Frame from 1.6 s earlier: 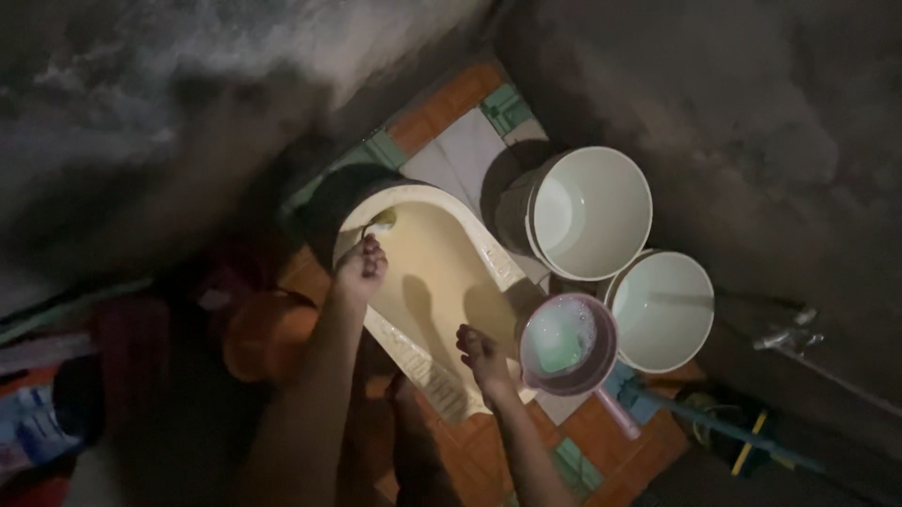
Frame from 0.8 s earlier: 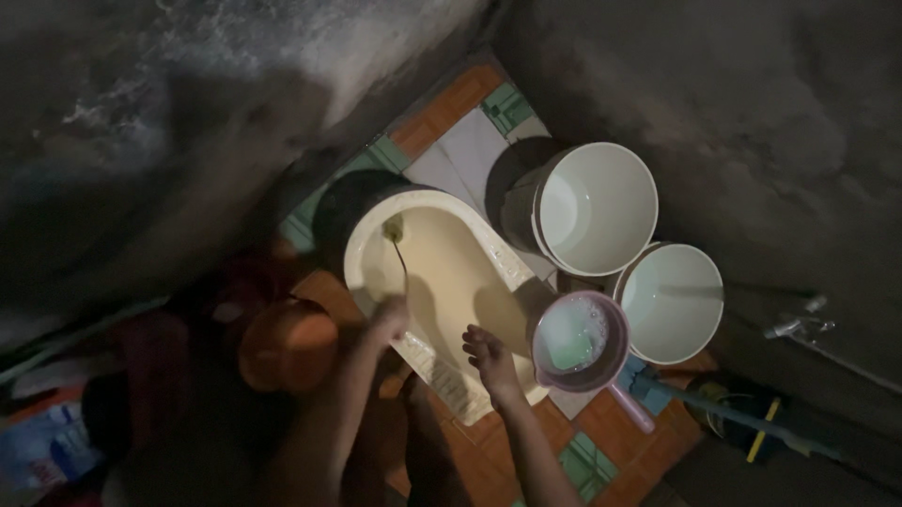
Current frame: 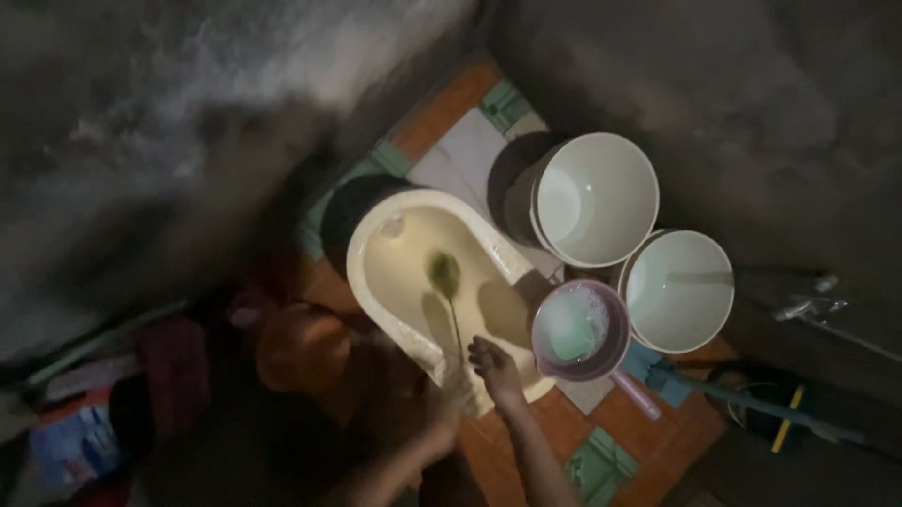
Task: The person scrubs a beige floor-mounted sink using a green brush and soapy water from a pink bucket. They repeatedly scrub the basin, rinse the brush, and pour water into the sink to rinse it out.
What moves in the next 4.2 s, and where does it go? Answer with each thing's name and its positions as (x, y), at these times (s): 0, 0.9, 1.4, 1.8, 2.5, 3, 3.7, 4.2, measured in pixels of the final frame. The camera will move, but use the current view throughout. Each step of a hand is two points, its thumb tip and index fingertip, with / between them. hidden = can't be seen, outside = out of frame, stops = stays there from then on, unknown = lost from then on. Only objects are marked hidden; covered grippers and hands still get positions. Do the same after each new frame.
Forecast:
green brush with wire handle: (445, 280) (437, 253) (447, 258) (486, 328) (446, 305) (415, 294) (465, 315) (396, 255)
left hand: (465, 383)/(461, 362) (465, 366)/(464, 360) (464, 377)/(464, 378) (423, 422)/(420, 423) (414, 375)/(409, 372) (397, 346)/(391, 344) (431, 376)/(424, 375) (402, 352)/(401, 357)
right hand: (481, 348)/(475, 339) (513, 348)/(505, 341) (505, 357)/(498, 351) (482, 369)/(477, 359) (494, 387)/(488, 376) (499, 390)/(492, 379) (495, 372)/(490, 362) (475, 357)/(469, 349)

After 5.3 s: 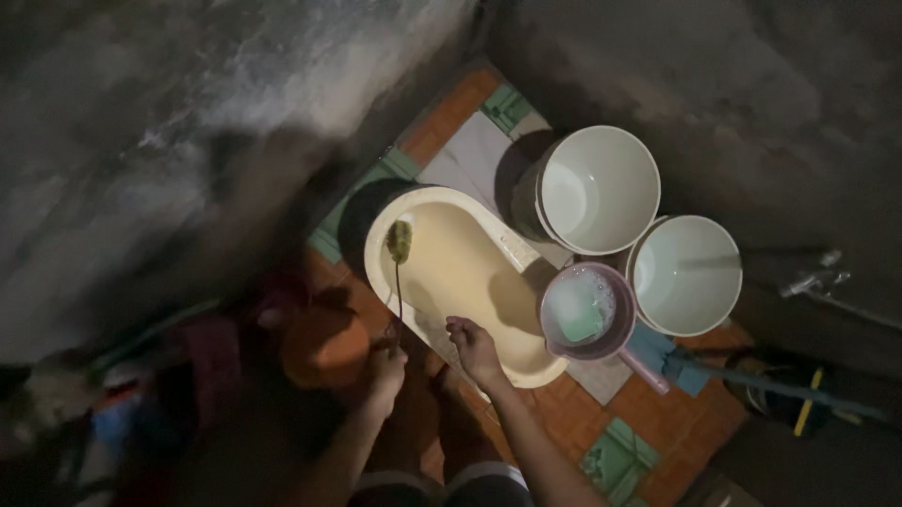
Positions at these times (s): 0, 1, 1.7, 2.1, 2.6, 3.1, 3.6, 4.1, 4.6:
green brush with wire handle: (399, 249) (407, 239) (460, 267) (467, 241) (451, 218) (454, 233) (435, 247) (420, 244) (428, 252)
left hand: (400, 352)/(401, 357) (423, 339)/(425, 348) (458, 365)/(460, 373) (492, 346)/(493, 352) (485, 301)/(486, 299) (483, 323)/(484, 332) (453, 335)/(454, 343) (468, 353)/(470, 360) (444, 329)/(441, 336)
right hand: (454, 330)/(451, 322) (469, 336)/(464, 329) (554, 311)/(552, 306) (587, 290)/(586, 289) (522, 257)/(508, 259) (551, 278)/(545, 274) (552, 317)/(551, 330) (490, 275)/(479, 279) (491, 293)/(483, 291)

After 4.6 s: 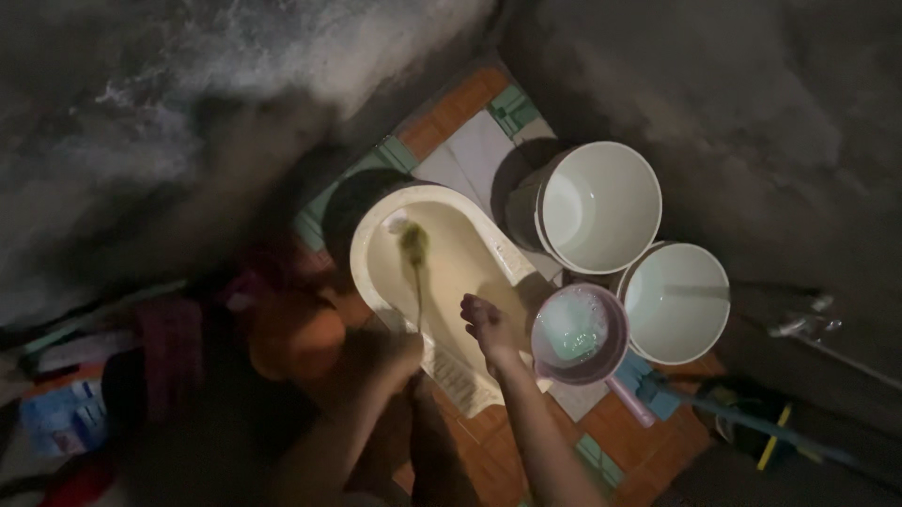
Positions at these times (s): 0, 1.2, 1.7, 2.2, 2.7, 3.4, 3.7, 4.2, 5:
green brush with wire handle: (416, 252) (422, 226) (428, 230) (442, 271) (393, 232) (464, 279) (466, 273) (469, 276) (450, 272)
green soap dish: (574, 338) (574, 338) (574, 338) (574, 338) (574, 338) (574, 338) (589, 323) (596, 336) (485, 330)
left hand: (421, 333)/(418, 339) (431, 284)/(434, 303) (446, 304)/(450, 307) (428, 357)/(431, 360) (400, 299)/(397, 311) (463, 397)/(470, 400) (484, 387)/(491, 395) (484, 379)/(490, 389) (453, 386)/(460, 385)
right hand: (477, 303)/(468, 299) (465, 320)/(456, 316) (475, 329)/(468, 324) (453, 346)/(449, 332) (430, 323)/(431, 311) (574, 337)/(577, 327) (546, 325)/(583, 294) (553, 350)/(602, 301) (483, 331)/(492, 304)

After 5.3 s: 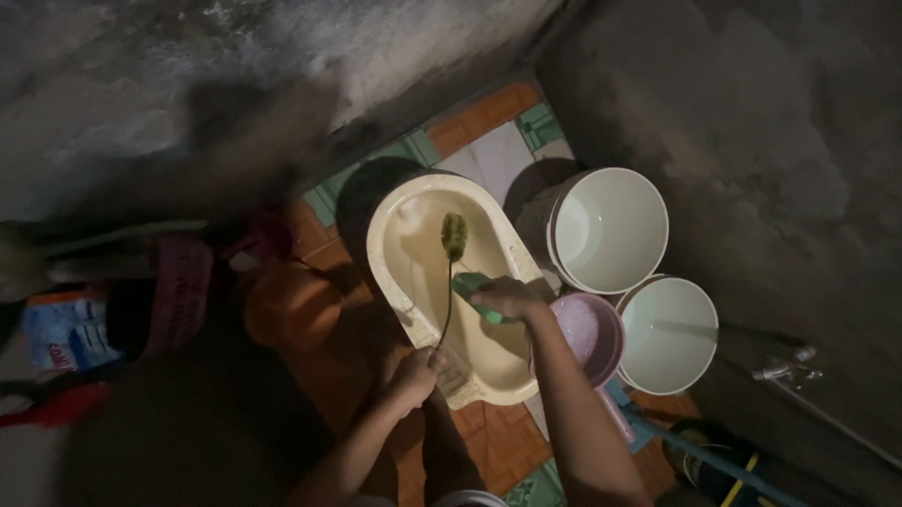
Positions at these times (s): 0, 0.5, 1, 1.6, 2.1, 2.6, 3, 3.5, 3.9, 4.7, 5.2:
green brush with wire handle: (452, 246) (429, 257) (449, 278) (472, 244) (463, 218) (476, 226) (481, 241) (492, 246) (488, 248) (473, 265) (420, 251)
pink water dipper: (582, 339) (582, 339) (582, 339) (582, 339) (582, 339) (582, 339) (582, 339) (582, 339) (582, 339) (556, 283) (504, 277)
green soap dish: (479, 294) (439, 333) (446, 350) (528, 358) stops
left hand: (439, 355)/(442, 363) (412, 350)/(416, 359) (418, 375)/(430, 363) (486, 349)/(486, 341) (478, 298)/(476, 292) (517, 350)/(502, 332) (518, 350)/(507, 332) (519, 348)/(511, 335) (515, 343)/(509, 336) (443, 336)/(445, 327) (400, 303)/(401, 299)
right hand: (473, 300)/(480, 296) (431, 365)/(461, 314) (422, 383)/(462, 338) (593, 314)/(586, 309) (545, 245)/(528, 243) (548, 289)/(538, 282) (537, 316)/(539, 306) (576, 319)/(579, 311) (569, 322)/(573, 314) (564, 331)/(566, 316) (514, 320)/(555, 299)

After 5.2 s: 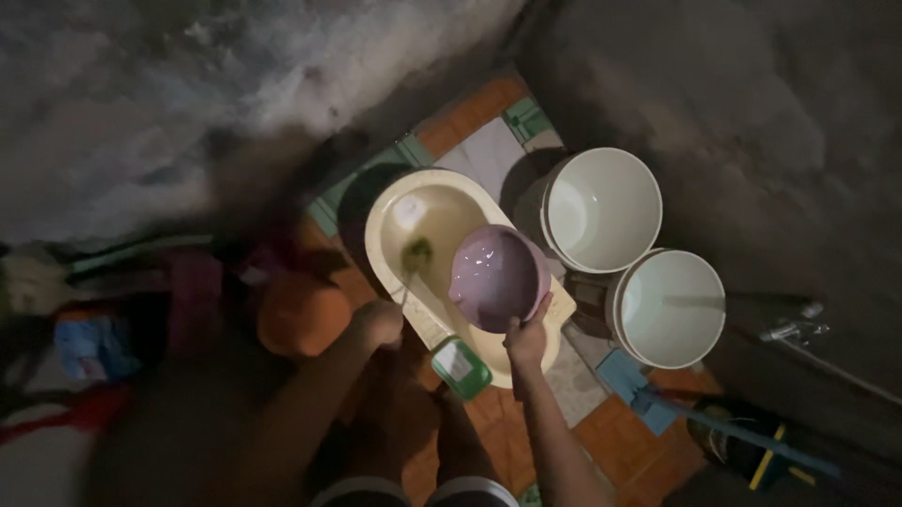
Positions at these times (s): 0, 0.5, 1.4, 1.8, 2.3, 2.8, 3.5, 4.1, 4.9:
green brush with wire handle: (416, 261) (411, 267) (398, 215) (432, 210) (454, 254) (460, 254) (545, 311) (536, 329) (543, 321)
pink water dipper: (500, 279) (468, 263) (478, 257) (497, 254) (507, 252) (515, 254) (724, 342) (755, 324) (698, 298)
left hand: (400, 314)/(402, 310) (380, 285)/(379, 287) (369, 285)/(376, 292) (411, 268)/(416, 274) (417, 313)/(419, 324) (421, 325)/(423, 337) (641, 385)/(643, 390) (671, 346)/(676, 352) (648, 310)/(651, 313)
right hand: (515, 320)/(554, 296) (482, 307)/(525, 278) (481, 302)/(531, 283) (500, 307)/(554, 291) (499, 306)/(555, 282) (507, 317)/(539, 277) (642, 378)/(644, 370) (694, 365)/(737, 362) (659, 313)/(681, 305)

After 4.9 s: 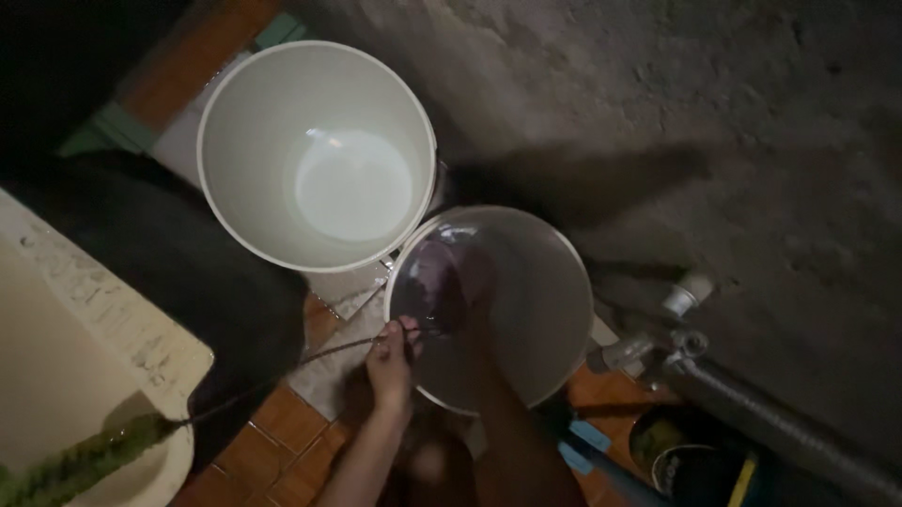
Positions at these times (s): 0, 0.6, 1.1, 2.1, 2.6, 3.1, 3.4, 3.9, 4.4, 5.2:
green brush with wire handle: (120, 446) (105, 419) outside outside outside outside outside outside (143, 425) (328, 304)
pink water dipper: (451, 284) (455, 334) (172, 370) outside outside outside outside (7, 365) (345, 365) (468, 232)
left hand: (393, 323)/(407, 321) (371, 400)/(386, 403) outside outside/(45, 496) outside outside outside outside outside (381, 434)/(390, 439)
right hand: (458, 299)/(489, 275) (465, 397)/(479, 364) (217, 432)/(260, 351) (61, 413)/(112, 318) outside outside outside (31, 469)/(104, 400) (343, 442)/(433, 382) (470, 271)/(487, 237)

